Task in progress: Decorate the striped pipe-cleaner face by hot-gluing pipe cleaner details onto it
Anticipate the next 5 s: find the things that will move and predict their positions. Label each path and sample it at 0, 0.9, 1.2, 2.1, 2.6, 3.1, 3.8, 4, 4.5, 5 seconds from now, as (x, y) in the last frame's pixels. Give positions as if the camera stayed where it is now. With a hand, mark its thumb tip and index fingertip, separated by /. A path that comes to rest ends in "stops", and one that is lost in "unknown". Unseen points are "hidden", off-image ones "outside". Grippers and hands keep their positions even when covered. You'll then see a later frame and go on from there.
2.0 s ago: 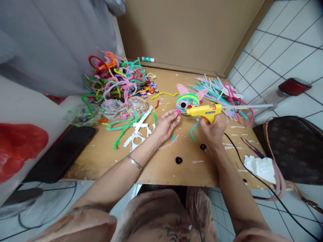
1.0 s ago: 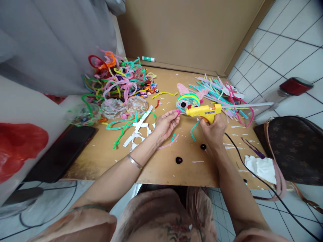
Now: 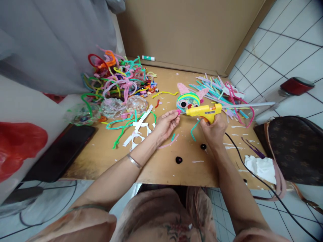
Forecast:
yellow hot glue gun: (206, 111) (208, 111) (211, 110) (207, 112) (210, 111) (217, 116) (224, 122) stops
small magenta pipe cleaner coil: (179, 112) (180, 114) (180, 113) (179, 112) (181, 113) (173, 107) (173, 96) (175, 97) (177, 98) (180, 98)
left hand: (180, 113)/(178, 112) (181, 114)/(179, 113) (181, 114)/(179, 113) (181, 113)/(178, 113) (183, 114)/(179, 114) (177, 105)/(172, 107) (173, 94)/(170, 96) (175, 96)/(174, 97) (176, 98)/(175, 99) (179, 98)/(178, 99)

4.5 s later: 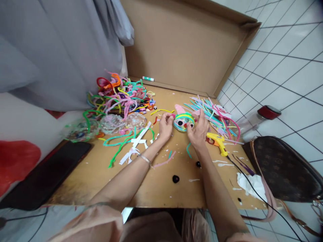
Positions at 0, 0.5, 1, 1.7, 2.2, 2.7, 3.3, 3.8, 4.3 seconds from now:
right hand: (188, 123)/(198, 109) (187, 127)/(193, 114) (185, 128)/(191, 114) (186, 129)/(188, 116) stops

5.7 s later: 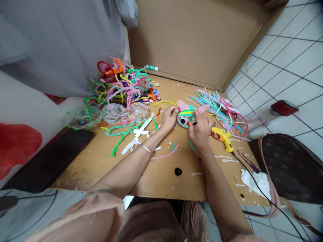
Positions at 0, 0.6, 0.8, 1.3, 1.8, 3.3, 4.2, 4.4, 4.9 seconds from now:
left hand: (177, 110)/(179, 113) (178, 110)/(178, 113) (177, 109)/(178, 110) (180, 109)/(179, 112) (181, 109)/(180, 112) (179, 110)/(180, 112) (179, 110)/(176, 108) (185, 113)/(177, 107) (181, 112)/(173, 107)
right hand: (190, 122)/(192, 109) (191, 122)/(193, 108) (191, 122)/(193, 109) (190, 122)/(192, 110) (190, 122)/(193, 108) (190, 121)/(193, 108) (189, 122)/(192, 109) (190, 123)/(191, 110) (205, 121)/(209, 115)

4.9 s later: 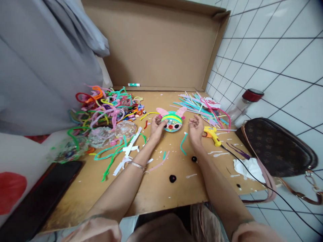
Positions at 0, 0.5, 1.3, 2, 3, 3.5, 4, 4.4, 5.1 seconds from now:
right hand: (191, 122)/(193, 115) (184, 120)/(186, 119) (181, 122)/(183, 118) (180, 123)/(185, 117) (180, 124)/(187, 117) stops

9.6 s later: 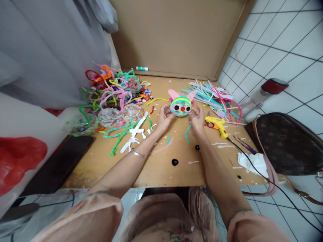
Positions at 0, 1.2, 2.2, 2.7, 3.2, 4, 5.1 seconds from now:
short teal pipe cleaner: (186, 133) (186, 133) (186, 133) (181, 129) (169, 116) (170, 117) (173, 116)
left hand: (176, 114)/(169, 106) (169, 109)/(165, 106) (153, 100)/(155, 111) (176, 124)/(183, 121) (171, 112)/(170, 115) (173, 117)/(170, 120) (174, 117)/(174, 122)
right hand: (188, 112)/(195, 104) (192, 111)/(198, 106) (190, 116)/(189, 122) (184, 133)/(184, 136) (172, 112)/(176, 115) (167, 118)/(171, 123) (171, 120)/(176, 119)

